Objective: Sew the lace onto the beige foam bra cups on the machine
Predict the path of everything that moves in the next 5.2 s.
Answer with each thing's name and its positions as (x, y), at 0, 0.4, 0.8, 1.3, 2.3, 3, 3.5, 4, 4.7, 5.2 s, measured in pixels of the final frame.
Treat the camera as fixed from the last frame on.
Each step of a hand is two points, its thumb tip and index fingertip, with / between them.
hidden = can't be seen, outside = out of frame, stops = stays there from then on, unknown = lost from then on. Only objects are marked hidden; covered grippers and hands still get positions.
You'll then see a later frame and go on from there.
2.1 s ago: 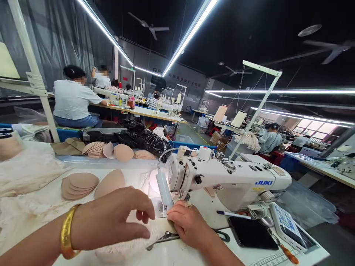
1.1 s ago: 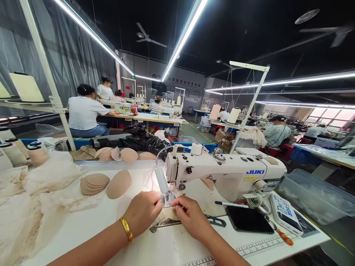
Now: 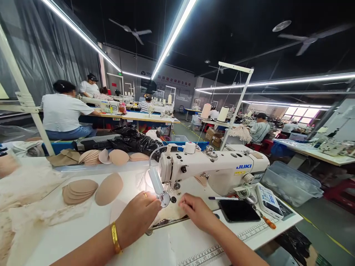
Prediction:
black thread snips: (215, 216) (215, 216) (215, 216) (215, 216) (202, 216) (177, 223) (192, 204) (200, 207) stops
left hand: (155, 203)/(155, 215) (151, 193)/(157, 202) (167, 218)/(168, 228) (164, 217)/(161, 230) (174, 242)/(166, 257) (166, 217)/(164, 229) (155, 199)/(149, 204) stops
right hand: (182, 206)/(181, 212) (175, 196)/(177, 201) (181, 210)/(178, 212) (179, 184)/(176, 186) (207, 216)/(203, 213) (175, 225)/(178, 227) (184, 200)/(183, 193) (165, 194)/(168, 197) (166, 196)/(169, 203) unknown

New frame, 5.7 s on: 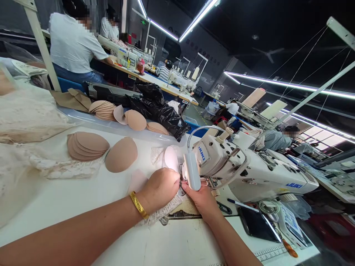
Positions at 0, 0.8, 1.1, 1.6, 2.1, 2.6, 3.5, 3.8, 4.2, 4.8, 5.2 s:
beige foam bra cup with white lace: (158, 209) (158, 209) (158, 209) (153, 201) outside outside outside outside outside (187, 252) (209, 239)
left hand: (173, 181)/(170, 187) (174, 181)/(172, 191) (177, 176)/(174, 186) (130, 230)/(142, 224) (157, 244)/(162, 251) outside (179, 230)/(179, 233) (191, 242)/(187, 228) (180, 219)/(179, 212) (175, 200)/(173, 198) (196, 236)/(194, 231)
right hand: (183, 183)/(183, 186) (182, 183)/(182, 186) (187, 181)/(185, 182) (211, 199)/(208, 196) (202, 257)/(201, 201) outside/(200, 197) outside/(197, 209) outside/(197, 209) (191, 249)/(190, 201) (196, 232)/(187, 198) (190, 252)/(192, 204)

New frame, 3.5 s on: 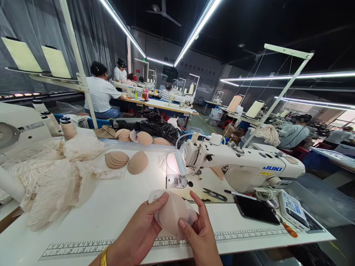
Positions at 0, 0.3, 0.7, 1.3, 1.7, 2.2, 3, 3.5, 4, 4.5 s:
beige foam bra cup with white lace: (173, 213) (174, 212) (170, 204) (169, 201) (176, 193) (174, 207) (176, 204) stops
black thread snips: (215, 195) (215, 195) (215, 195) (215, 195) (215, 195) (215, 195) (215, 195) (215, 195) (209, 188) (188, 181)
left hand: (170, 191)/(173, 197) (174, 192)/(177, 194) (171, 186)/(174, 189) (169, 179)/(171, 182) (176, 189)/(178, 191) (163, 199)/(167, 207) (170, 198)/(170, 205) (170, 198)/(172, 205) (171, 199)/(171, 205) (169, 199)/(169, 204)
right hand: (182, 218)/(190, 192) (183, 217)/(190, 191) (180, 206)/(186, 188) (184, 198)/(184, 186) (182, 211)/(185, 187) (190, 187)/(182, 191) (190, 188)/(181, 186) (193, 188)/(183, 186) (214, 192)/(210, 193) (191, 187)/(190, 187)

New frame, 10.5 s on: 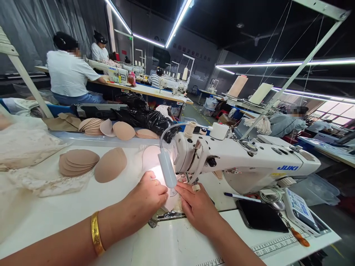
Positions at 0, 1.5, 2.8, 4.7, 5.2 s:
beige foam bra cup with white lace: (171, 195) (167, 192) (163, 193) hidden hidden
left hand: (153, 199)/(157, 204) (154, 205)/(155, 209) (153, 199)/(155, 207) outside outside
right hand: (185, 198)/(173, 187) (183, 203)/(171, 202) (180, 199)/(171, 195) unknown

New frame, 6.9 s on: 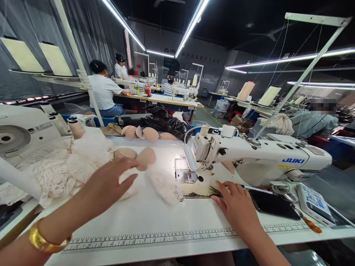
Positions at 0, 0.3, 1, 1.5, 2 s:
sheer white lace piece: (165, 185) (170, 190) (164, 232) (163, 217) (166, 221)
left hand: (134, 175)/(140, 166) (157, 186)/(157, 197) (175, 209)/(165, 208) (133, 156)/(132, 158) (131, 150)/(128, 154)
right hand: (214, 192)/(214, 187) (181, 210)/(174, 212) (180, 200)/(184, 206) (181, 188)/(182, 198) (182, 186)/(182, 196)

